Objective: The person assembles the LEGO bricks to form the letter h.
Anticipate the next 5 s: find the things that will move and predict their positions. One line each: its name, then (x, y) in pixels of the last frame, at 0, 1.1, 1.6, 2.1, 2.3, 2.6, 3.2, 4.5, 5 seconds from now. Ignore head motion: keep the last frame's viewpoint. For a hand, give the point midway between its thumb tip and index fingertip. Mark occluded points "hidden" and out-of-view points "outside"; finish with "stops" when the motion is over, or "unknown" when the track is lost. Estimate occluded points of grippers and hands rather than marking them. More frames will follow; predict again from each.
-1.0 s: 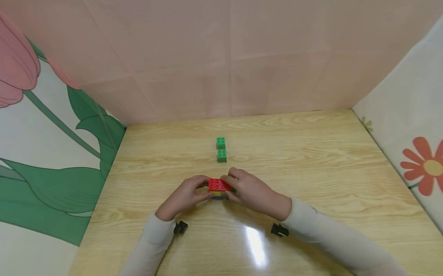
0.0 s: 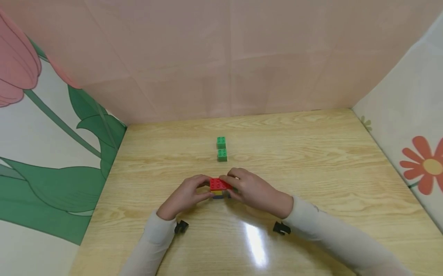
right hand: (232, 185) (231, 185) (231, 185) (231, 186) (231, 186) (232, 186) (232, 185) (235, 159) (236, 149)

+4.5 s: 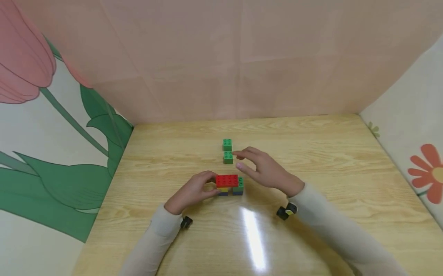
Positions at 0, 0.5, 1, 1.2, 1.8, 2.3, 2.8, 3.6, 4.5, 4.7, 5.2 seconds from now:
green square LEGO brick: (228, 157) (228, 157) (228, 157) (229, 158) (230, 159) (230, 158) (226, 164) (223, 175) stops
right hand: (242, 161) (243, 152) (241, 155) (241, 156) (241, 157) (242, 156) (237, 163) (235, 174) (233, 177) stops

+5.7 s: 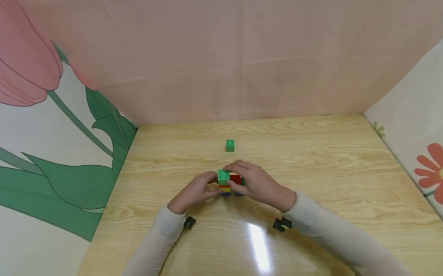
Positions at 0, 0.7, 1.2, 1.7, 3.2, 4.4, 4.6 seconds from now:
right hand: (234, 177) (233, 178) (233, 178) (233, 177) (233, 177) (241, 152) (243, 143)

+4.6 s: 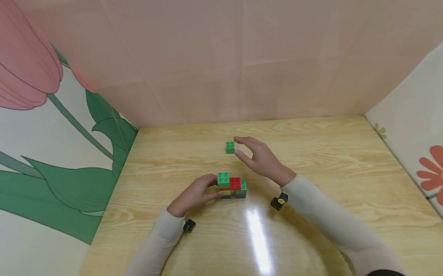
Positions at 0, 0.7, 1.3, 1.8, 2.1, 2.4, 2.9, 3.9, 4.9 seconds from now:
green square LEGO brick: (230, 147) (230, 147) (230, 147) (229, 148) (229, 149) (229, 151) (228, 151) (225, 152) (222, 165)
right hand: (243, 145) (241, 146) (242, 147) (241, 146) (241, 148) (241, 149) (239, 149) (238, 150) (235, 165)

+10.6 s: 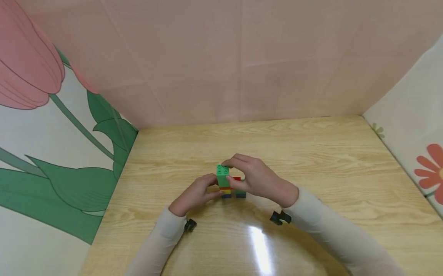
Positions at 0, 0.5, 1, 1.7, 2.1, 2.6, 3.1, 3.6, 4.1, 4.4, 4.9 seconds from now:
red, yellow, green and blue LEGO assembly: (232, 190) (232, 190) (232, 190) (232, 190) (234, 188) (234, 188) (234, 187) (234, 181) (238, 180) (240, 179) (243, 177)
green square LEGO brick: (224, 184) (224, 184) (224, 184) (224, 184) (224, 184) (224, 184) (225, 182) (224, 167) (229, 161) (232, 159) (235, 158)
green square LEGO brick: (223, 172) (222, 173) (222, 173) (222, 173) (222, 173) (222, 173) (223, 171) (223, 154) (229, 149) (232, 148) (234, 148)
left hand: (233, 188) (233, 188) (233, 188) (234, 188) (225, 184) (223, 188) (227, 189) (230, 180) (236, 173) (239, 169) (242, 167)
right hand: (232, 173) (232, 174) (232, 174) (232, 173) (244, 173) (255, 186) (253, 191) (252, 181) (254, 173) (255, 171) (257, 168)

